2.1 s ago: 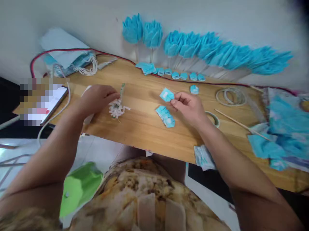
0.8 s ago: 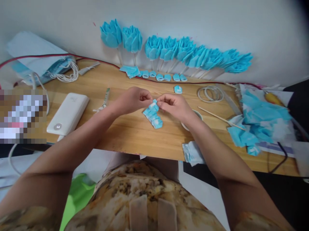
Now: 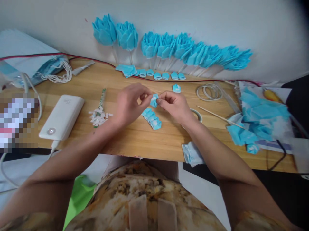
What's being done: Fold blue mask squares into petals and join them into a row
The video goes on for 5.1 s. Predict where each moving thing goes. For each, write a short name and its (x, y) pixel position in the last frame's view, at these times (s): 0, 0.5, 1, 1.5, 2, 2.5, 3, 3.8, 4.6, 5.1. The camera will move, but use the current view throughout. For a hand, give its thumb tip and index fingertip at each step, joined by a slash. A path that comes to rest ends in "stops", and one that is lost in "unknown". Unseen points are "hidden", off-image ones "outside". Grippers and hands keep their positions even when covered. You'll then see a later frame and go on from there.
folded blue mask petal: (154, 101) (154, 102) (155, 102) (154, 90) (156, 93) (157, 93) (156, 94) (157, 97) stops
small white tape backing strip: hidden hidden (155, 101) (151, 90) hidden hidden hidden hidden hidden hidden
left hand: (150, 95)/(149, 99) (155, 99)/(153, 103) (154, 99)/(150, 101) (150, 93)/(147, 96) (155, 100)/(150, 103) (154, 97)/(146, 106) (150, 99)/(153, 98) (149, 102)/(153, 103) (149, 102)/(151, 107) (148, 103)/(147, 109)

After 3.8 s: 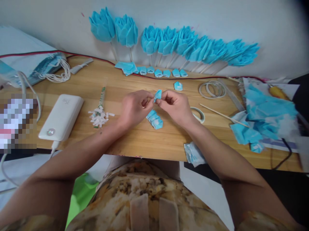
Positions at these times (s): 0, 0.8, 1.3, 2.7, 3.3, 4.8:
left hand: (150, 101)/(154, 102) (150, 101)/(152, 106) (149, 102)/(148, 109) (151, 99)/(154, 100) (151, 99)/(151, 101) (151, 96)/(148, 98)
right hand: (156, 101)/(162, 104) (156, 101)/(162, 105) (156, 102)/(162, 106) (156, 101)/(162, 105) (156, 102)/(162, 106) (155, 100)/(156, 103)

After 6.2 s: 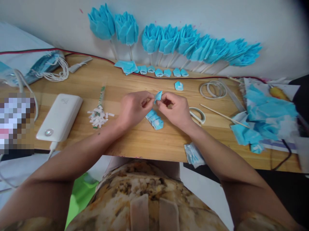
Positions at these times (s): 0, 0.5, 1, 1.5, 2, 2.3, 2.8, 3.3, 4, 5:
left hand: (151, 101)/(154, 102) (151, 100)/(153, 103) (150, 92)/(150, 93) (154, 98)/(152, 101) (152, 98)/(150, 100) (151, 94)/(149, 96) (155, 99)/(154, 101) (154, 99)/(153, 101) (154, 100)/(153, 101) (151, 95)/(148, 98)
right hand: (158, 102)/(163, 107) (158, 102)/(163, 107) (158, 100)/(163, 105) (157, 100)/(159, 104) (157, 101)/(164, 106) (162, 97)/(162, 101) (157, 101)/(158, 105) (157, 102)/(158, 105) (156, 102)/(158, 105) (164, 95)/(164, 100)

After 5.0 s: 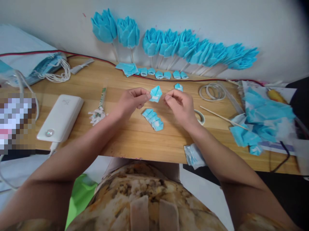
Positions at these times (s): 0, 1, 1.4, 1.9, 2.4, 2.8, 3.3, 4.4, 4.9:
left hand: (151, 97)/(149, 99) (153, 101)/(154, 101) (153, 102)/(154, 101) (153, 102)/(154, 104) (150, 103)/(152, 105) (152, 96)/(150, 98) (155, 101)/(150, 102) (152, 102)/(155, 104) (152, 100)/(152, 102)
right hand: (165, 96)/(164, 102) (159, 100)/(161, 104) (158, 102)/(159, 105) (158, 103)/(160, 106) (157, 104)/(158, 106) (161, 99)/(162, 103) (156, 102)/(160, 105) stops

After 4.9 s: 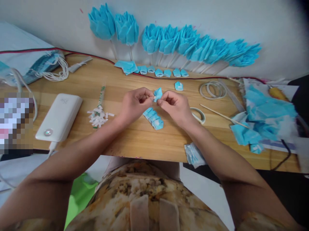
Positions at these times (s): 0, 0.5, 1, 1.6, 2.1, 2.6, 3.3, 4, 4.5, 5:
folded blue mask petal: (158, 94) (158, 91) (154, 91) (145, 98) (144, 89) (140, 95) (143, 105) (144, 107) (144, 107) (145, 104)
small white tape backing strip: hidden (140, 82) (96, 109) hidden hidden hidden hidden hidden hidden hidden
left hand: (151, 98)/(152, 101) (137, 82)/(136, 86) (92, 108)/(95, 111) (126, 107)/(130, 103) (139, 85)/(139, 94) (136, 92)/(137, 96) (141, 102)/(141, 105) (141, 104)/(141, 107) (145, 104)/(144, 106) (147, 109)/(152, 96)
right hand: (157, 102)/(161, 105) (159, 98)/(163, 101) (152, 99)/(160, 102) (144, 105)/(153, 109) (153, 102)/(152, 104) (151, 110)/(151, 110) (151, 109)/(151, 110) (151, 109)/(151, 110) (151, 109)/(151, 110) (152, 103)/(151, 101)

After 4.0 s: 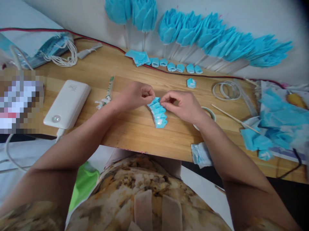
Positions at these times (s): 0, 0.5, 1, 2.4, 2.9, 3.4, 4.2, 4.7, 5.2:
folded blue mask petal: (154, 101) (154, 101) (156, 98) (160, 95) (162, 96) (161, 97) (163, 97) (162, 96) (160, 89)
row of joined blue petals: (159, 116) (159, 115) (160, 113) (162, 110) (163, 111) (162, 113) (164, 111) (163, 110) (164, 103)
left hand: (151, 99)/(151, 101) (156, 98)/(154, 101) (157, 104)/(163, 91) (155, 100)/(151, 102) (160, 100)/(155, 103) (160, 100)/(155, 103) (160, 103)/(157, 104) (159, 102)/(153, 103) (157, 96)/(152, 98)
right hand: (161, 104)/(161, 105) (162, 104)/(161, 105) (163, 98)/(163, 96) (164, 97)/(161, 88) (163, 99)/(161, 88) (160, 101)/(158, 91) (162, 99)/(160, 86) (162, 100)/(158, 87) (166, 98)/(162, 88)

